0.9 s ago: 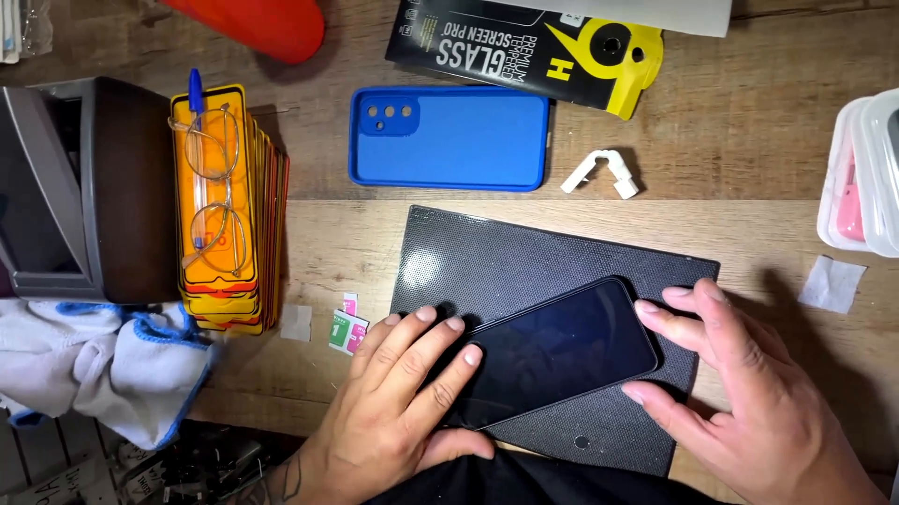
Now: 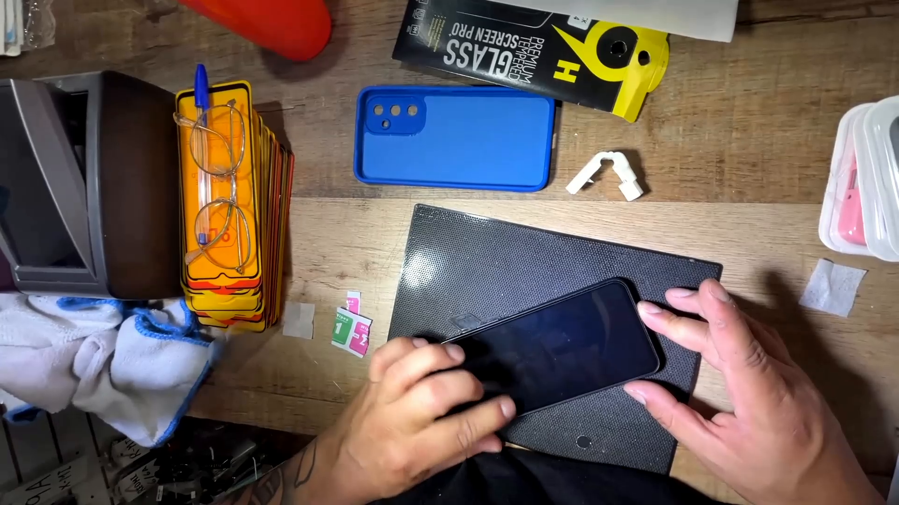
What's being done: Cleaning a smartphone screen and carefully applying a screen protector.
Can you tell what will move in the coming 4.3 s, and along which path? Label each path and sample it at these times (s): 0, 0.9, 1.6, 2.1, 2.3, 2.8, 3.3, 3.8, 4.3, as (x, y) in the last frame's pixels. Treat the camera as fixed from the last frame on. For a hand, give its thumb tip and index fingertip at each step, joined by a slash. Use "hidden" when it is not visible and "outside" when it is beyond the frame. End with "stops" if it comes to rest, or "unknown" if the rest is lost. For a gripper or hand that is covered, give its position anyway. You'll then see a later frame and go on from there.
left hand: (499, 441)/(502, 392) (509, 438)/(513, 387) (473, 435)/(454, 378) (495, 437)/(484, 394) (501, 418)/(496, 374) (505, 391)/(508, 354) (496, 405)/(505, 358) (514, 416)/(509, 362) (527, 399)/(525, 332)
right hand: (632, 391)/(707, 282) (631, 389)/(705, 280) (643, 362)/(720, 266) (652, 321)/(703, 257) (651, 321)/(704, 255) (613, 464)/(618, 420) (572, 458)/(567, 413) (583, 441)/(585, 395) (579, 435)/(577, 395)

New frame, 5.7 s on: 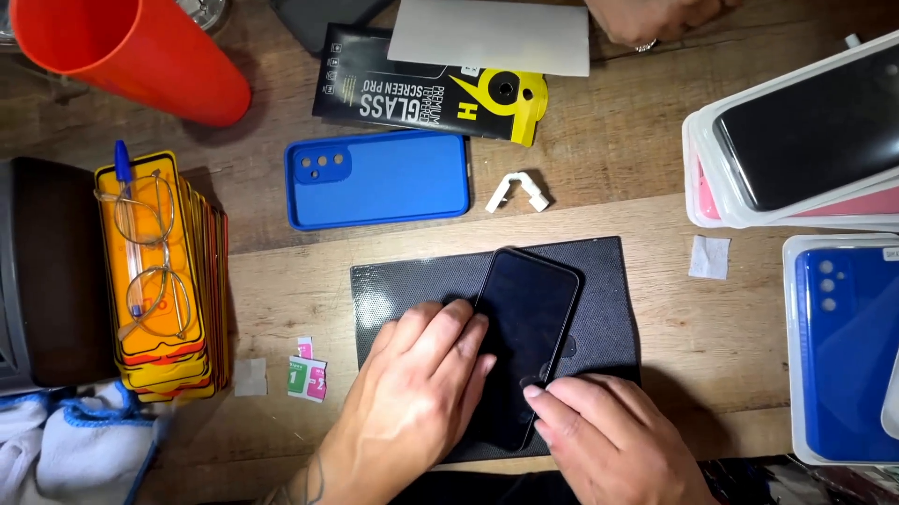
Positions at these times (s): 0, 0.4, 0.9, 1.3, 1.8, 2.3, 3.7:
left hand: (492, 358)/(485, 320) (482, 385)/(478, 343) (494, 372)/(482, 324) (471, 378)/(468, 345) (490, 351)/(488, 314) (490, 375)/(479, 337) (504, 353)/(495, 308)
right hand: (543, 421)/(535, 391) (551, 396)/(540, 369) (550, 394)/(546, 364) (560, 382)/(551, 352) stops

